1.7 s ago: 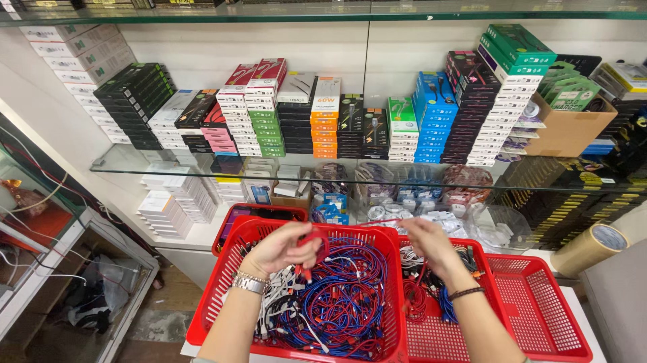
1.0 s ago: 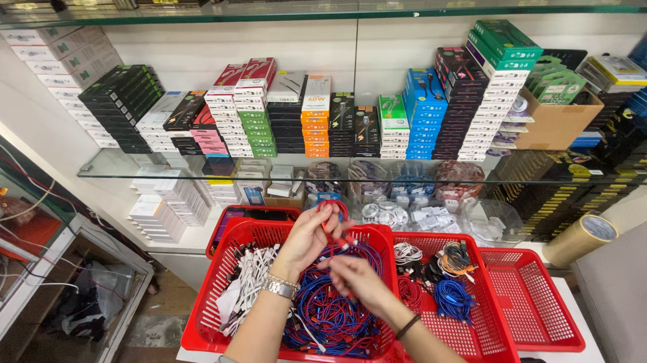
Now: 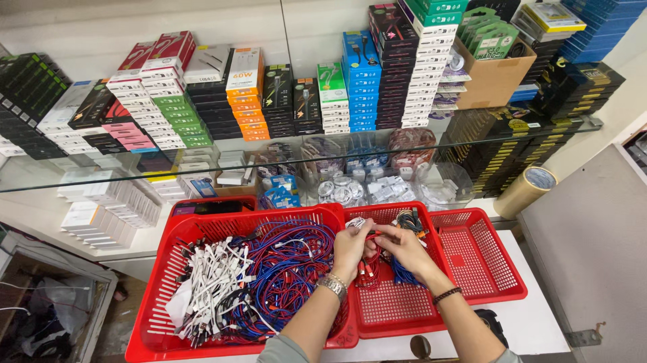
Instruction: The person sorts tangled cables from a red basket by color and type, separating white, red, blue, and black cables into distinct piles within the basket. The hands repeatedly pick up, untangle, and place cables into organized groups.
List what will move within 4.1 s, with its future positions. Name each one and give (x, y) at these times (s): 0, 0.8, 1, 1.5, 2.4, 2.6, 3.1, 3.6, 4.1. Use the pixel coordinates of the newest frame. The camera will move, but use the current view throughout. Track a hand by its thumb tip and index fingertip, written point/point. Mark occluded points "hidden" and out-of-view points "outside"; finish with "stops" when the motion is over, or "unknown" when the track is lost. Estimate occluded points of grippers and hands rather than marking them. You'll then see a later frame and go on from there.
coiled red cable: (370, 257) (362, 258) (368, 270) (363, 262) stops
bunch of short white cables: hidden hidden hidden hidden hidden hidden (286, 241) (256, 259) (195, 287)
left hand: (369, 220)/(369, 231) (377, 291)/(377, 291) (358, 256)/(359, 256) (292, 258)/(290, 261) (293, 297)/(278, 300) (291, 285)/(278, 294) (246, 249)/(238, 243) (241, 235)/(254, 227) (182, 259)/(193, 256)
right hand: (376, 239)/(371, 227) (361, 243)/(359, 230) (358, 240)/(363, 234) (327, 223)/(327, 221) (300, 237)/(304, 235) (289, 244)/(286, 244) (283, 234)/(287, 233) (246, 243)/(248, 242) (224, 282)/(219, 279)

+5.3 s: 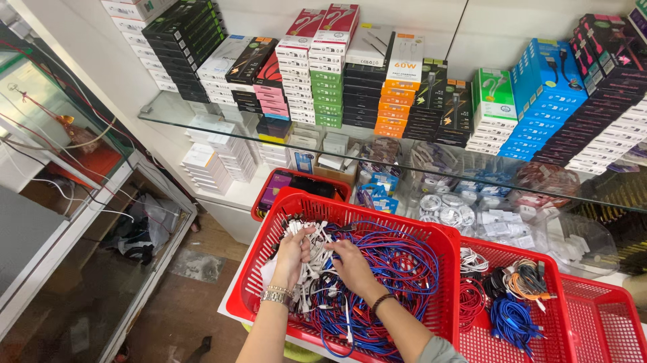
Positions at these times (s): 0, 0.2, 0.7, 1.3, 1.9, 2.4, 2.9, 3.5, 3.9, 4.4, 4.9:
bunch of short white cables: (302, 257) (303, 264) (329, 265) (287, 278) (295, 283) (331, 279) (288, 273) (333, 265) (340, 263) (292, 269) (314, 282)
left hand: (305, 227)/(317, 228) (305, 237)/(316, 238) (308, 234)/(338, 243) (277, 243)/(293, 248) (293, 249)/(305, 249) (326, 238)/(336, 245) (284, 242)/(294, 247) (332, 230)/(347, 237) (342, 240)/(354, 239) (285, 239)/(303, 243) (316, 257)/(329, 269)
right hand: (330, 259)/(324, 245) (336, 267)/(334, 259) (345, 263)/(345, 259) (323, 281)/(327, 273) (337, 265)/(338, 269) (336, 273)/(338, 270) (306, 268)/(302, 249) (355, 248)/(341, 232) (355, 247)/(351, 243) (333, 253)/(334, 246) (326, 234)/(315, 227)

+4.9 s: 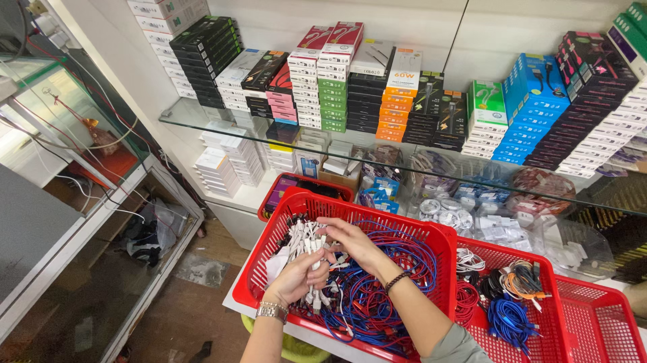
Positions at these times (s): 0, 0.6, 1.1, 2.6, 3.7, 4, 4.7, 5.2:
bunch of short white cables: (316, 270) (305, 272) (311, 254) (315, 263) (307, 262) (306, 266) (307, 269) (328, 266)
left hand: (319, 247)/(331, 259) (306, 242)/(319, 245) (309, 227)/(326, 227) (318, 230)/(329, 239) (304, 237)/(317, 246) (306, 236)/(318, 239) (306, 236)/(316, 241) (325, 231)/(333, 238)
right hand: (329, 226)/(319, 220) (336, 265)/(335, 261) (357, 251)/(350, 244) (336, 233)/(334, 228) (338, 255)/(339, 248) (347, 265)/(345, 259) (350, 252)/(355, 256) (332, 267)/(336, 277)

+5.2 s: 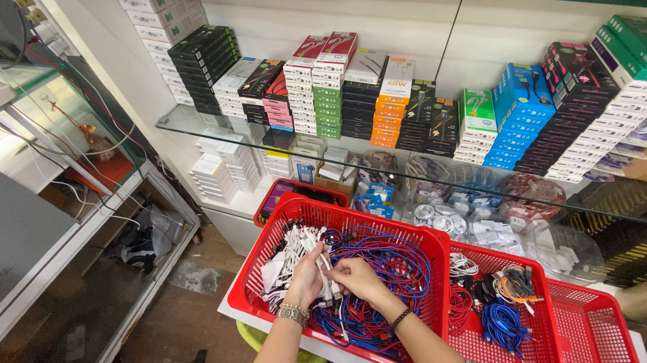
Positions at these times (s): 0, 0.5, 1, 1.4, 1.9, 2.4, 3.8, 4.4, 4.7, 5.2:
bunch of short white cables: (322, 270) (278, 265) (284, 265) (302, 264) (286, 267) (303, 268) (290, 280) (311, 270) (305, 266) (276, 271)
left hand: (319, 236)/(328, 243) (274, 234)/(285, 236) (281, 237)/(291, 239) (302, 235)/(321, 237) (282, 234)/(294, 243) (292, 231)/(309, 240) (290, 243)/(295, 249) (309, 230)/(318, 241) (294, 230)/(304, 238) (265, 235)/(275, 243)
right hand: (326, 272)/(331, 281) (311, 274)/(312, 264) (308, 265)/(313, 264) (327, 250)/(330, 251) (312, 260)/(306, 255) (309, 237)/(315, 231) (327, 246)/(323, 244) (316, 254)/(320, 243) (317, 274)/(315, 275) (320, 264)/(314, 260)

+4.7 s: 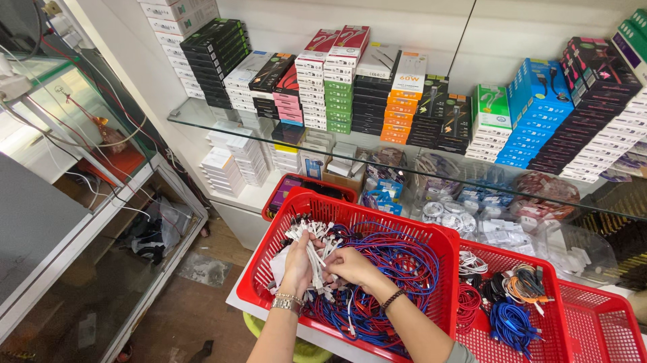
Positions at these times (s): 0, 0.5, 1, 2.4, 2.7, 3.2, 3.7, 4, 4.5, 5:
bunch of short white cables: (313, 260) (285, 264) (295, 265) (284, 270) (290, 273) (291, 265) (282, 268) (276, 266) (290, 262) (302, 271)
left hand: (303, 224)/(313, 232) (274, 228)/(285, 237) (294, 231)/(300, 235) (277, 236)/(286, 241) (286, 239)/(292, 244) (274, 225)/(297, 239) (278, 233)/(287, 241) (274, 233)/(282, 244) (280, 235)/(295, 241) (307, 241)/(313, 253)
right hand: (325, 269)/(323, 269) (328, 258)/(322, 254) (319, 262)/(317, 241) (305, 260)/(300, 249) (308, 251)/(298, 241) (305, 232)/(304, 222) (301, 243)/(303, 240) (296, 274)/(287, 264) (300, 239)/(300, 229) (297, 223)/(297, 209)

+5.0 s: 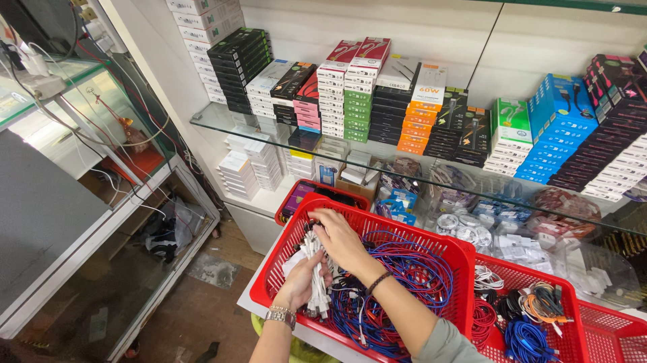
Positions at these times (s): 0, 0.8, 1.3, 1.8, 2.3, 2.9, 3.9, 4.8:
bunch of short white cables: (316, 276) (305, 278) (309, 273) (314, 279) (296, 275) (343, 268) (401, 283) (515, 325)
left hand: (321, 247)/(327, 259) (305, 242)/(314, 252) (308, 238)/(315, 251) (322, 247)/(325, 260) (296, 241)/(304, 251) (339, 236)/(351, 243) (420, 271)/(414, 276) (535, 324)/(535, 335)
right hand: (314, 228)/(314, 215) (336, 225)/(334, 220) (312, 269)/(318, 260) (313, 216)/(304, 226) (331, 266)/(320, 254) (346, 248)/(347, 241) (403, 262)/(400, 244) (525, 295)/(532, 299)

